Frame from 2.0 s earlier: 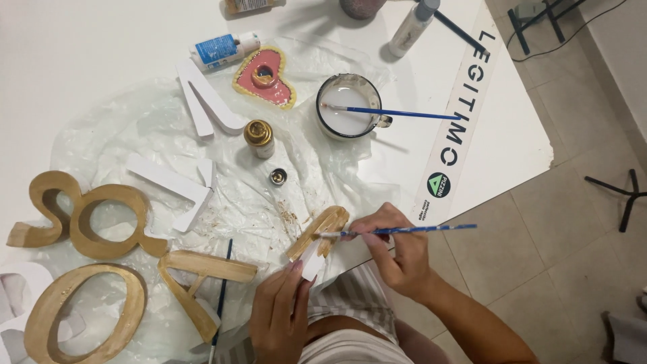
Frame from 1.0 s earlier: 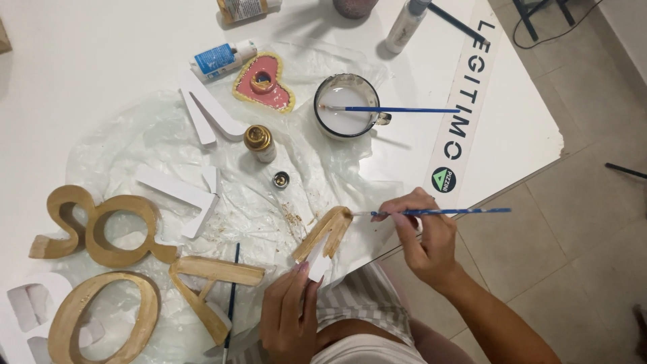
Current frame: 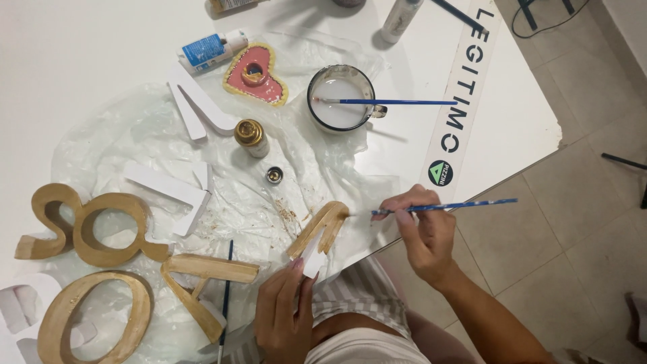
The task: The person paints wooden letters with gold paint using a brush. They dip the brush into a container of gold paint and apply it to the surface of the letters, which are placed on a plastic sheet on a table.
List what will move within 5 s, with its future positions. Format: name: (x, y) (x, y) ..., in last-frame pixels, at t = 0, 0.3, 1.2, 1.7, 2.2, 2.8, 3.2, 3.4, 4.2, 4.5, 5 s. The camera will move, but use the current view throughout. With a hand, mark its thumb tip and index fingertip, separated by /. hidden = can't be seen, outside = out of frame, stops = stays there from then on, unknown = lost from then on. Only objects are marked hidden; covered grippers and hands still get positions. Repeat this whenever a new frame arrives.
paint-flecked blue paintbrush: (432, 207) (429, 207) (430, 199) (401, 240) (399, 248) (390, 244) (397, 228) (406, 271) (392, 319) (431, 231) (424, 246)
right hand: (395, 211)/(386, 207) (398, 212)/(386, 208) (399, 209)/(388, 205) (375, 240)/(363, 239) (369, 250)/(358, 249) (363, 246)/(351, 246) (366, 238)/(357, 232) (369, 241)/(365, 244) (357, 289)/(353, 297) (391, 234)/(380, 231) (387, 246)/(375, 245)

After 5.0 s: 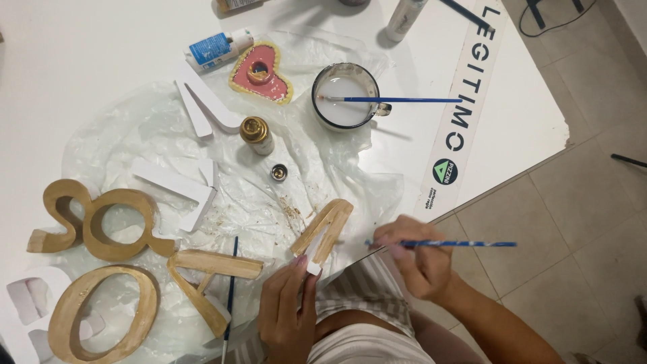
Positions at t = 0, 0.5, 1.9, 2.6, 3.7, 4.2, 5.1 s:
paint-flecked blue paintbrush: (427, 244) (406, 245) (380, 236) (430, 206) (432, 194) (401, 256) (384, 127)
right hand: (389, 243)/(378, 242) (378, 248)/(366, 249) (352, 241)/(343, 235) (392, 210)/(382, 206) (401, 202)/(389, 197) (374, 263)/(362, 260) (324, 138)/(323, 128)

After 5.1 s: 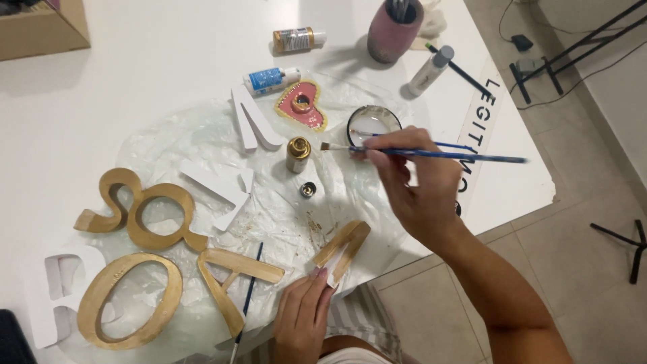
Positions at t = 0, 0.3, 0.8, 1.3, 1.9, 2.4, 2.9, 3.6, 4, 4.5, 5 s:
paint-flecked blue paintbrush: (424, 154) (372, 134) (369, 131) (395, 130) (361, 125) (378, 101) (434, 172) (463, 272) (446, 296) (420, 293) (409, 307)
left hand: (334, 286)/(325, 274) (334, 286)/(325, 274) (334, 285)/(326, 273) (333, 283)/(324, 272) (332, 284)/(323, 273) (332, 284)/(323, 273) (335, 286)/(328, 275) (334, 300)/(325, 290) (330, 291)/(328, 288) stops
right hand: (374, 156)/(374, 149) (336, 138)/(333, 138) (331, 136)/(331, 134) (357, 134)/(353, 131) (331, 131)/(326, 134) (346, 114)/(340, 122) (421, 175)/(407, 180) (442, 270)/(435, 269) (409, 293)/(404, 287) (379, 283)/(380, 279) (379, 290)/(380, 285)

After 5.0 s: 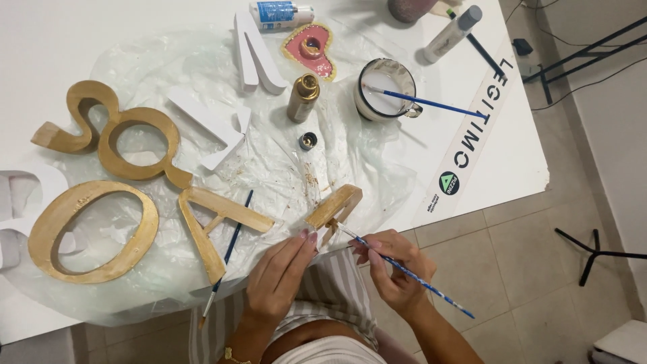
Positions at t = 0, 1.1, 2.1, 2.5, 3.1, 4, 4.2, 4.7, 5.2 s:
paint-flecked blue paintbrush: (401, 268) (366, 261) (416, 252) (403, 223) (443, 238) (415, 276) (412, 267) (419, 260) (422, 257)
right hand: (371, 250)/(374, 243) (362, 261)/(362, 254) (397, 247)/(398, 238) (383, 220)/(379, 216) (407, 227)/(404, 224) (372, 249)/(374, 245) (372, 246)/(370, 244) (378, 242)/(374, 239) (381, 236)/(379, 235)

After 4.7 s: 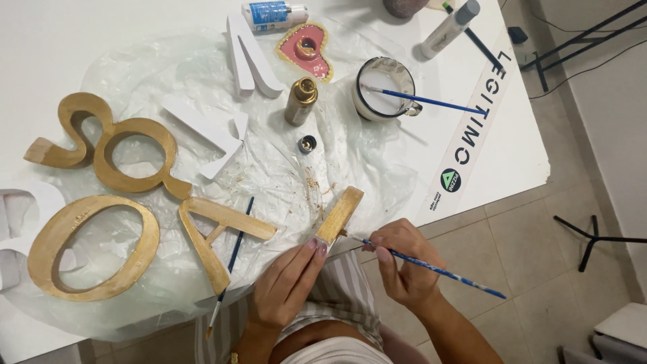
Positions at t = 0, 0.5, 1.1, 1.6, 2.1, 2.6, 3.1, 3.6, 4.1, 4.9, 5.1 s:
paint-flecked blue paintbrush: (423, 264) (426, 261) (413, 280) (401, 280) (414, 273) (414, 223) (432, 225) (417, 243) (431, 216) (436, 208) (413, 243)
right hand: (381, 247)/(376, 243) (383, 241)/(381, 239) (378, 250)/(377, 244) (372, 247)/(373, 241) (375, 251)/(372, 249) (385, 228)/(379, 231) (394, 224)/(393, 229) (385, 234)/(382, 237) (399, 211)/(398, 214) (403, 203)/(401, 207) (386, 233)/(381, 236)

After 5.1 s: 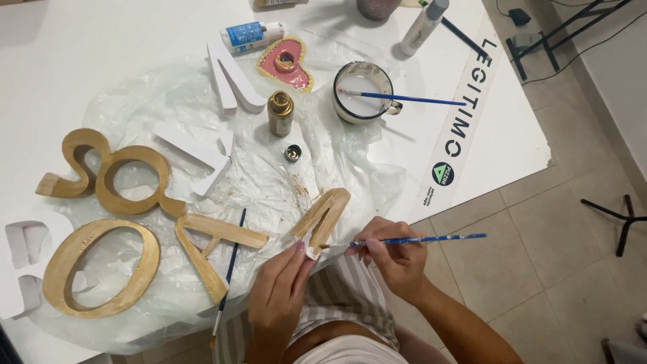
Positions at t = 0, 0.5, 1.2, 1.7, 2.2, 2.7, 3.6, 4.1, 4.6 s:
paint-flecked blue paintbrush: (402, 241) (487, 251) (465, 278) (393, 271) (441, 263) (411, 240) (417, 232) (417, 227) (418, 221)
partly gold-painted V-shaped letter: (321, 219) (320, 226) (324, 233) (322, 215) (323, 223) (328, 219) stops
left hand: (314, 258)/(304, 247) (302, 267)/(285, 255) (303, 273)/(288, 259) (324, 257)/(317, 255) (321, 258)/(321, 256) (324, 260)/(324, 256) (331, 255)/(329, 255) (330, 257)/(328, 257) (326, 258)/(327, 256)
right hand: (374, 233)/(371, 236) (454, 240)/(451, 246) (425, 254)/(427, 254) (373, 255)/(373, 247) (416, 257)/(395, 253) (377, 242)/(368, 232) (379, 232)/(370, 229) (381, 226)/(371, 226) (382, 219)/(374, 218)

